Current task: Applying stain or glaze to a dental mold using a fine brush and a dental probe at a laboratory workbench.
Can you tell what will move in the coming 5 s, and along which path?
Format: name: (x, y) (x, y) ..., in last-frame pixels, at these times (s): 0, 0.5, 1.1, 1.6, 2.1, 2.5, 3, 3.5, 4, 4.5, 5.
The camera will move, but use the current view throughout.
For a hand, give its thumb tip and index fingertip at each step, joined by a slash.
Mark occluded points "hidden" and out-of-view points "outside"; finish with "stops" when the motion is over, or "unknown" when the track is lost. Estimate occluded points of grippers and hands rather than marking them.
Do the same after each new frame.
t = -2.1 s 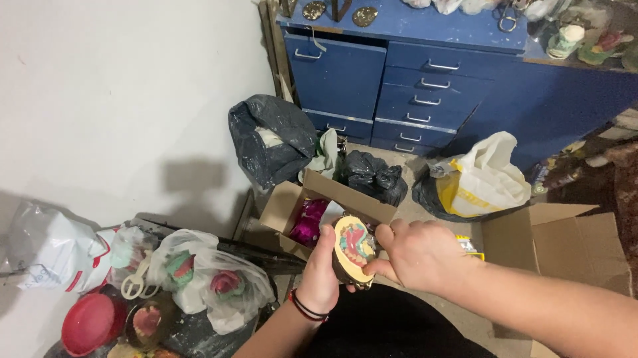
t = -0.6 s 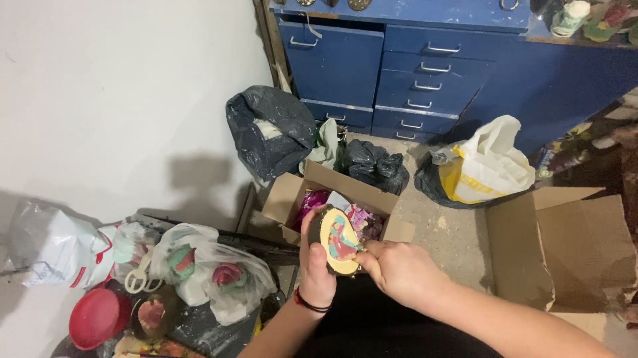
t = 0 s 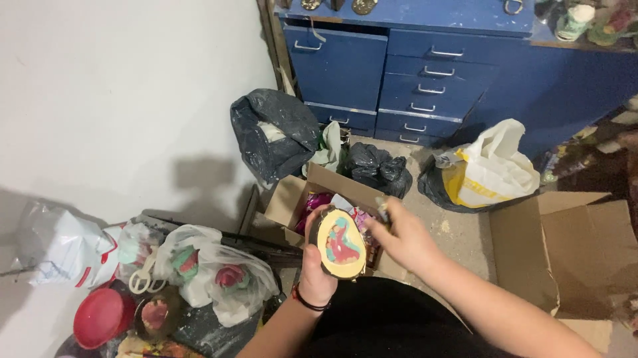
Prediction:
metal dental flask with plaster and wax denture: (338, 244) (347, 247) (354, 245) (352, 246) (304, 336) outside outside outside hidden hidden hidden
yellow utility knife: (383, 211) (384, 231) (391, 220) (412, 193) (325, 270) (255, 332) outside hidden hidden hidden hidden
left hand: (311, 247)/(329, 211) (318, 242)/(343, 212) (325, 232)/(353, 210) (320, 232)/(354, 222) (260, 344)/(312, 313) outside outside unknown
right hand: (366, 224)/(379, 225) (352, 245)/(369, 216) (367, 240)/(380, 215) (409, 210)/(409, 192) (366, 224)/(385, 221) (363, 269)/(354, 253) outside outside outside outside outside

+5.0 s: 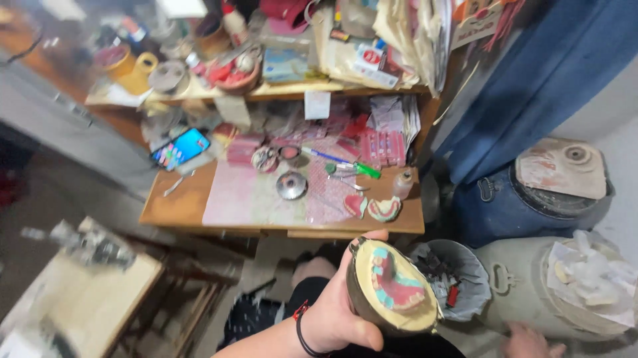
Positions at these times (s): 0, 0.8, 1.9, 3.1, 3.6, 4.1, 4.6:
metal dental flask with plaster and wax denture: (391, 286) (277, 270) (244, 200) stops
thin pointed metal wax carver: (327, 203) (327, 203) hidden (304, 184) stops
left hand: (373, 339)/(383, 234) (263, 289)/(289, 253) (244, 218)/(244, 179) (236, 210)/(241, 177) stops
right hand: (500, 335)/(502, 324) (331, 232)/(327, 226) (325, 200)/(320, 192) (302, 181)/(302, 180) (305, 180)/(302, 180) stops

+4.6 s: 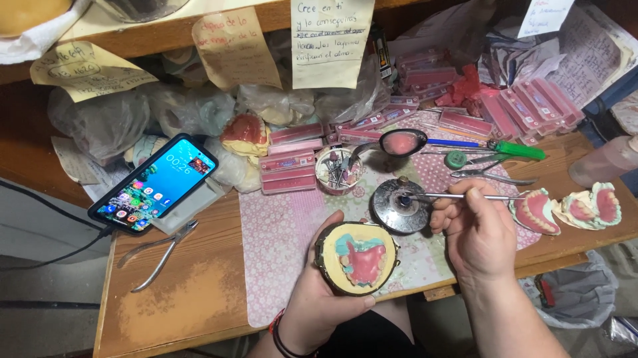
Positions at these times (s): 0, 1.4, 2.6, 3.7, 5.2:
metal dental flask with plaster and wax denture: (357, 259) (361, 260) (367, 267) (365, 270) (365, 276)
thin pointed metal wax carver: (464, 196) (467, 198) (464, 199) (438, 273) (424, 264)
left hand: (373, 302)/(340, 218) (378, 306)/(344, 219) (379, 308)/(355, 222) (377, 315)/(355, 224) (375, 326)/(356, 232)
right hand: (472, 189)/(455, 190) (475, 191)/(458, 191) (474, 192)/(458, 192) (444, 277)/(417, 276) (438, 265)/(411, 261)

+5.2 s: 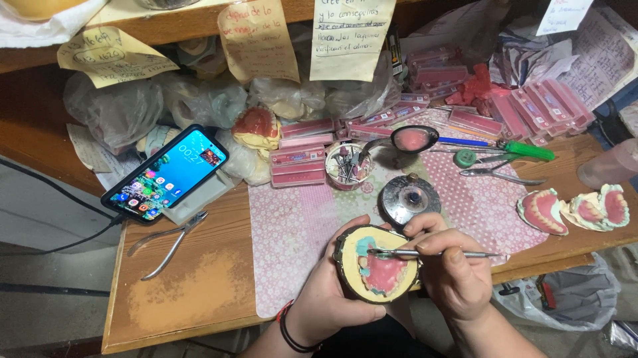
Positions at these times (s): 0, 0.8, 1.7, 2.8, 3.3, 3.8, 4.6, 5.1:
metal dental flask with plaster and wax denture: (376, 264) (376, 263) (354, 252) (364, 256) (364, 256) (364, 258) (354, 267) (357, 285)
thin pointed metal wax carver: (434, 254) (434, 257) (463, 212) (463, 220) stops
flat-handled steel scalpel: (469, 151) (469, 151) hidden hidden hidden (545, 116) (530, 287) (486, 298)
left hand: (385, 311)/(367, 221) (382, 312)/(365, 220) (371, 297)/(344, 216) (377, 304)/(355, 217) (384, 302)/(353, 216) (384, 306)/(353, 216) (315, 249)/(350, 230) (317, 269)/(357, 249)
right hand: (449, 253)/(421, 250) (449, 257)/(420, 252) (464, 217)/(459, 208) (488, 158)/(481, 157) (496, 158)/(471, 157) (537, 121)/(545, 120) (503, 273)/(492, 250) (433, 291)/(444, 282)

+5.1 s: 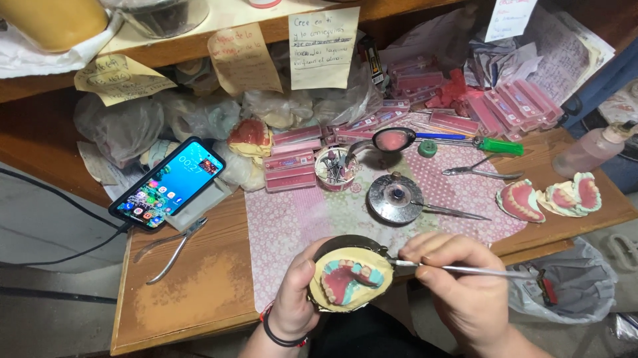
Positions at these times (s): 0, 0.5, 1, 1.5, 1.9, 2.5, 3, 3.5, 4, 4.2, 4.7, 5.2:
metal dental flask with plaster and wax denture: (351, 274) (349, 279) (349, 279) (352, 283) (354, 285) (350, 282) (350, 281) (348, 279) (351, 275) (353, 274) (392, 285) (473, 312)
flat-handled steel scalpel: (461, 270) (447, 286) (449, 288) (448, 280) (450, 281) (442, 287) (437, 284) (432, 283) (431, 278) (433, 272) (509, 287) (596, 335)
left hand: (313, 261)/(350, 242) (315, 274)/(357, 252) (317, 272)/(357, 254) (320, 269)/(357, 256) (323, 267)/(359, 257) (320, 263)/(356, 256) (321, 259)/(358, 254) (319, 257)/(355, 251) (322, 252)/(355, 250) (324, 254)/(354, 248) (378, 278)/(392, 254) (466, 314)/(464, 276)
right hand: (419, 273)/(429, 264) (408, 294)/(423, 284) (406, 301)/(421, 291) (415, 293)/(420, 288) (408, 295)/(417, 288) (400, 294)/(411, 287) (406, 290)/(408, 284) (394, 287)/(402, 281) (391, 280)/(401, 273) (394, 272)/(410, 265) (463, 279)/(474, 280) (534, 314)/(549, 322)

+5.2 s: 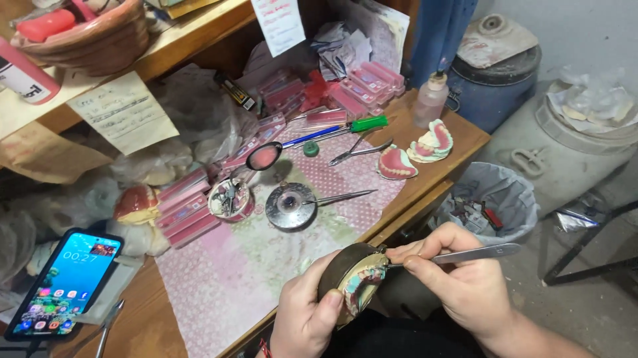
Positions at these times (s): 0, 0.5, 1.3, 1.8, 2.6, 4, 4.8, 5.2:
metal dental flask with plaster and wax denture: (355, 282) (357, 286) (341, 288) (334, 285) (315, 295) (247, 269) (241, 255) (247, 253)
thin pointed metal wax carver: (344, 197) (344, 197) (344, 197) (344, 197) (344, 197) (334, 174) (333, 180) (333, 181)
flat-handled steel scalpel: (452, 258) (451, 260) (436, 276) (431, 274) (404, 189) (312, 167) stops
left hand: (339, 289)/(350, 252) (340, 290)/(353, 255) (312, 280)/(339, 259) (302, 273)/(332, 255) (271, 282)/(304, 261) (257, 310)/(229, 229) (253, 296)/(239, 233) (261, 287)/(237, 233)
right hand: (409, 260)/(422, 262) (408, 266)/(422, 266) (395, 273)/(410, 272) (397, 266)/(406, 262) (406, 181)/(385, 159) (319, 183)/(312, 177) (328, 176)/(321, 179) (329, 179)/(321, 180)

